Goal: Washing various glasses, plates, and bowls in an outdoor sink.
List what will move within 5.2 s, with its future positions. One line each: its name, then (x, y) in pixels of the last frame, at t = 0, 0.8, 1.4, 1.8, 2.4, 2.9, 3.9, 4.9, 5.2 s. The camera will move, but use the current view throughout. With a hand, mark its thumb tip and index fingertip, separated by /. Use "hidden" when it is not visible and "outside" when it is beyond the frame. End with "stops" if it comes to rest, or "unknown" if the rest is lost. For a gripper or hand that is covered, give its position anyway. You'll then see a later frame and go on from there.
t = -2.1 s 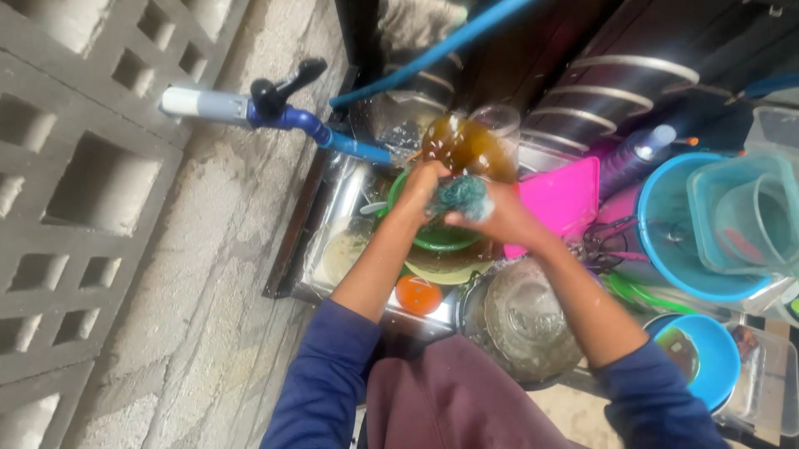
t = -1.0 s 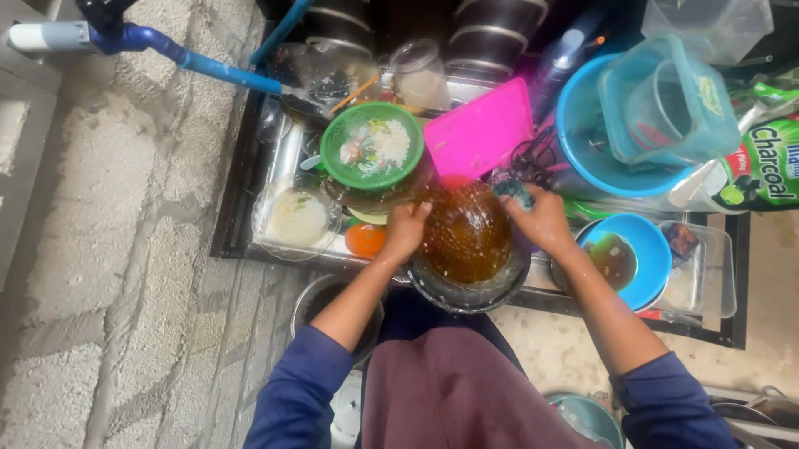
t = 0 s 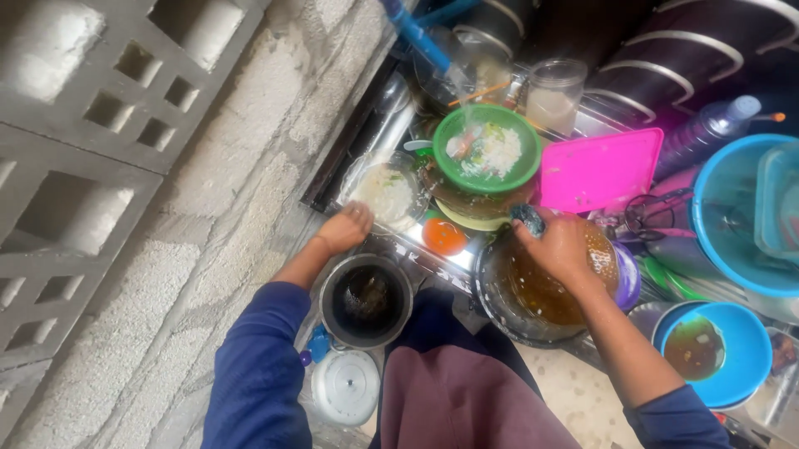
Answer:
green scouring pad: (527, 220) (566, 181) (578, 201) (589, 205) (568, 178) (530, 138) (591, 143) (519, 282) (523, 291)
clear glass plate: (385, 192) (448, 170) (492, 154) (496, 156) (504, 150) (534, 124) (543, 141) (568, 261) (568, 272)
left hand: (360, 229)/(369, 212) (410, 172)/(407, 171) (469, 199)/(471, 193) (484, 193)/(483, 188) (506, 127)/(501, 129) (513, 118)/(518, 128) (521, 117)/(522, 113) (521, 210)/(532, 221) (526, 221)/(507, 236)
right hand: (517, 226)/(527, 214) (563, 177)/(560, 174) (577, 189)/(567, 191) (607, 181)/(597, 176) (597, 151)/(579, 150) (549, 99)/(554, 99) (569, 154)/(580, 131) (529, 306)/(531, 267) (542, 319)/(535, 298)

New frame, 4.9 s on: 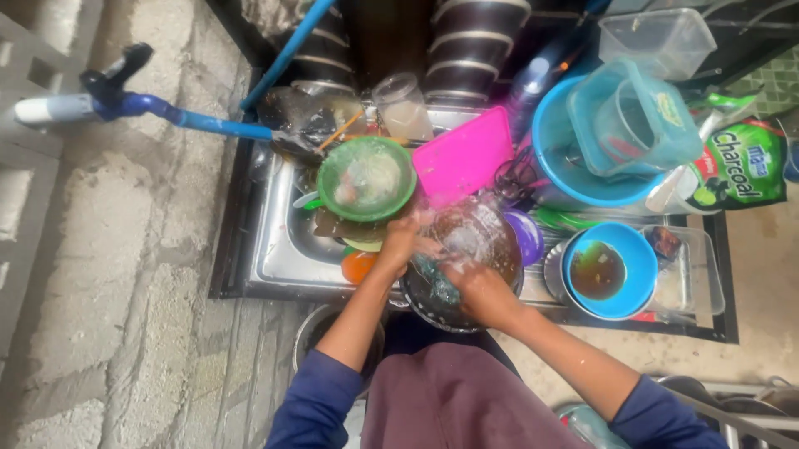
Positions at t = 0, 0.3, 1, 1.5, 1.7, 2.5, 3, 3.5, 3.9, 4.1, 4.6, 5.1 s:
green scouring pad: (437, 279) (448, 285) (424, 191) (348, 148) (372, 128) (419, 133) (381, 123) (345, 166) (482, 171) (522, 199) (493, 248) (493, 242)
clear glass plate: (467, 243) (472, 252) (473, 258) (473, 258) (473, 258) (473, 258) (473, 258) (473, 258) (473, 258) hidden hidden hidden
clear glass plate: (367, 177) (367, 177) (334, 123) (370, 159) (378, 161) (374, 150) (375, 150) (364, 149) (395, 190) (466, 245) (492, 257) (487, 254)
left hand: (418, 212)/(434, 217) (426, 220)/(417, 239) (313, 135)/(329, 135) (334, 150)/(358, 167) (344, 138)/(371, 154) (340, 131)/(355, 136) (346, 151)/(347, 131) (329, 151)/(342, 152) (351, 187)/(363, 186) (424, 210)/(426, 224) (429, 228)/(419, 247) (393, 255)/(398, 241)
right hand: (455, 298)/(441, 262) (474, 303)/(459, 287) (422, 186)/(423, 184) (345, 116)/(349, 115) (361, 120)/(366, 118) (400, 132)/(400, 128) (362, 141)/(385, 111) (347, 172)/(342, 145) (468, 168)/(473, 158) (513, 197)/(519, 187) (485, 252)/(491, 234) (483, 247)/(491, 229)

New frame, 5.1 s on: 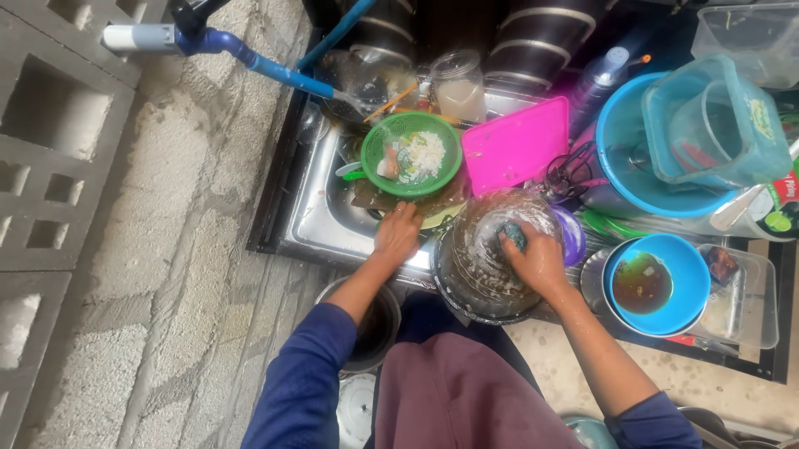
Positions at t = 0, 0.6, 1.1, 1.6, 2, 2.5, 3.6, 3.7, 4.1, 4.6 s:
green scouring pad: (513, 234) (517, 231) (527, 217) (386, 132) (401, 134) (439, 137) (407, 152) (418, 125) (404, 131) (394, 144)
clear glass plate: hidden (412, 204) (413, 198) (402, 135) (404, 146) (419, 137) (398, 137) (414, 158) (421, 157) (433, 146)
left hand: (412, 234)/(419, 221) (412, 226)/(413, 215) (367, 191)/(372, 187) (357, 121)/(373, 127) (361, 122)/(378, 123) (374, 99)/(383, 112) (347, 131)/(357, 120) (360, 138)/(367, 127) (359, 138)/(375, 128) (377, 134)/(394, 128)
right hand: (502, 238)/(513, 222) (504, 232)/(515, 218) (514, 215)/(527, 204) (389, 130)/(408, 100) (397, 132)/(407, 116) (437, 147)/(439, 122) (401, 162)/(397, 124) (409, 144)/(411, 106) (403, 137)/(411, 94) (399, 151)/(408, 114)

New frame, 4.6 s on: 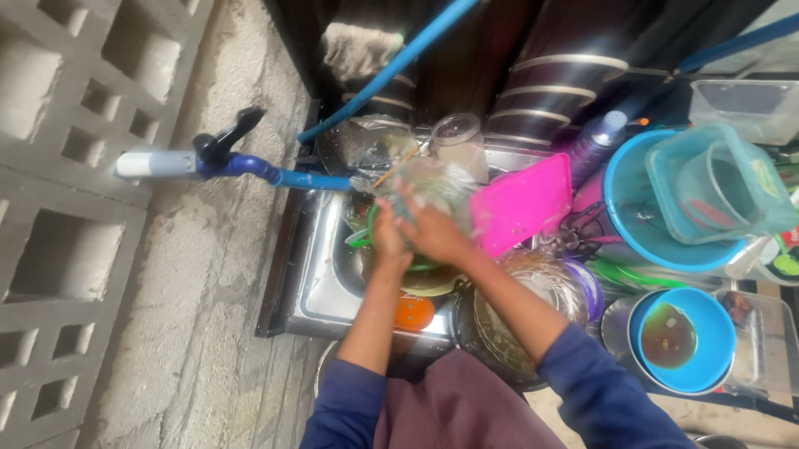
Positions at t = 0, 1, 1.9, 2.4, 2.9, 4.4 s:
green scouring pad: (403, 210) (528, 296) (576, 302) (727, 336) (745, 318) (485, 221)
clear glass plate: (437, 202) (528, 302) stops
brown paper wrapper: (383, 263) (383, 263) (383, 263) (400, 268) (385, 268) (428, 214)
left hand: (385, 200)/(399, 190) (501, 279)/(493, 296) (437, 284)/(441, 279) (449, 288)/(447, 283) (428, 280)/(425, 275) (440, 238)/(438, 229)
right hand: (409, 216)/(415, 178) (524, 306)/(537, 282) (572, 313)/(583, 289) (731, 331)/(751, 344) (731, 332)/(758, 319) (475, 228)/(475, 210)

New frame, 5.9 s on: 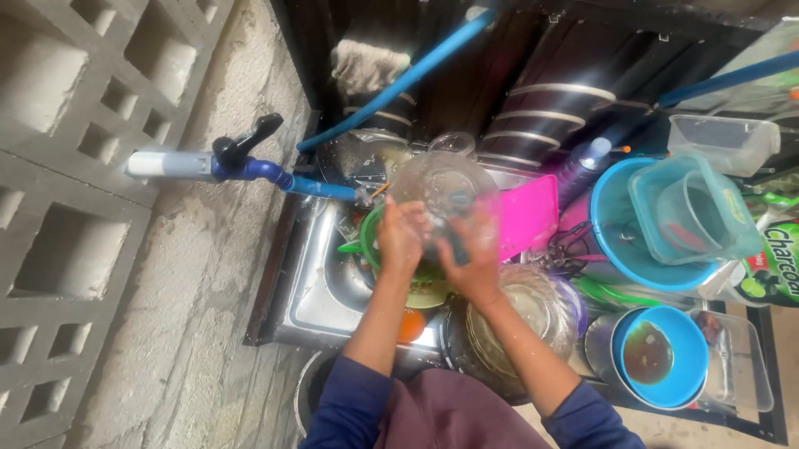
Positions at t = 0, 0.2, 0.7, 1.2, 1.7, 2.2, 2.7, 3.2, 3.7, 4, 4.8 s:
green scouring pad: (454, 234) (522, 209) (469, 236) (461, 233) (511, 321) (526, 303) (443, 288) (470, 268) (419, 310) (429, 308) (397, 239)
clear glass plate: (443, 202) (458, 225) (459, 223) (499, 257) (538, 319) (540, 323) (544, 330) stops
brown paper wrapper: hidden hidden hidden (425, 234) (425, 234) (425, 234) (425, 234) (456, 195) (402, 243) (434, 245) hidden
green plastic colander: (402, 239) (402, 239) (402, 239) (402, 239) (402, 239) (402, 239) (421, 233) (450, 201) (403, 258) (424, 258) (426, 278)
pale green bowl: (426, 289) (426, 289) (426, 289) (426, 289) (426, 289) (426, 289) (412, 291) (352, 331) (355, 355) (375, 325) (368, 321)
bright green plastic spoon: (351, 248) (351, 248) (351, 248) (351, 248) (351, 248) (351, 248) (351, 248) (343, 277) (340, 261) (404, 239) (404, 239)
pale blue plastic spoon: hidden hidden hidden hidden hidden hidden hidden (352, 255) (347, 215) (424, 184) (424, 184)
left hand: (387, 201)/(418, 209) (404, 203)/(420, 220) (429, 230)/(428, 202) (438, 232)/(456, 222) (493, 286)/(499, 293) (388, 288)/(386, 292) (401, 289)/(400, 275) (343, 337)/(335, 318) (327, 292)/(323, 281) (346, 251)/(338, 237) (353, 263)/(350, 244)
right hand: (449, 232)/(460, 213) (509, 202)/(521, 190) (450, 249)/(467, 220) (465, 243)/(465, 210) (504, 328)/(503, 294) (515, 306)/(523, 282) (441, 263)/(428, 271) (475, 238)/(468, 244) (419, 289)/(416, 294) (432, 282)/(424, 286) (392, 238)/(401, 207)

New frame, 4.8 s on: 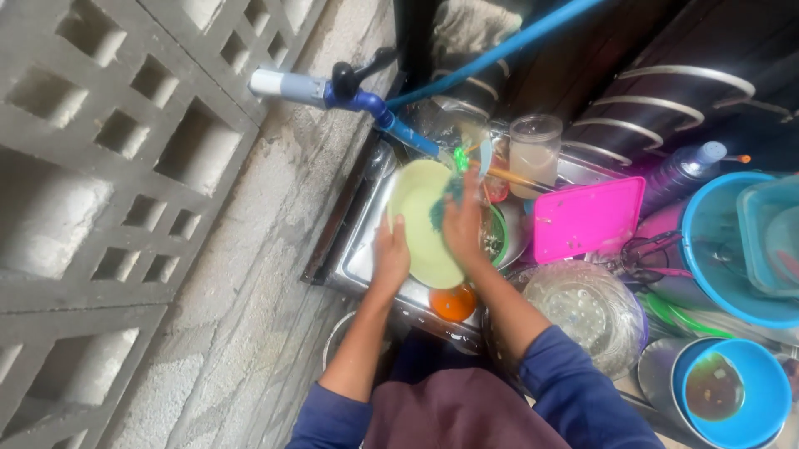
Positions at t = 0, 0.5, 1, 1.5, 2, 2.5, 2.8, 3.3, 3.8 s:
green scouring pad: (447, 202) (422, 234) (562, 199) (544, 129) (520, 185) (484, 153) (490, 201) (451, 215) (561, 200)
pale green bowl: (428, 224) (466, 203) (507, 192) (548, 157) (564, 120) (529, 166) (509, 149) (539, 163) (557, 169)
left hand: (401, 214)/(401, 196) (407, 212)/(417, 209) (431, 180)/(437, 178) (493, 189)/(494, 194) (460, 174)/(469, 188) (438, 178)/(454, 184) (403, 188)/(421, 177) (418, 185)/(433, 186) (436, 177)/(442, 183)
right hand: (442, 200)/(458, 171) (428, 246)/(423, 213) (529, 203)/(532, 188) (528, 140)/(525, 127) (523, 166)/(523, 156) (479, 161)/(479, 147) (484, 206)/(489, 191) (450, 221)/(450, 200) (532, 203)/(532, 193)

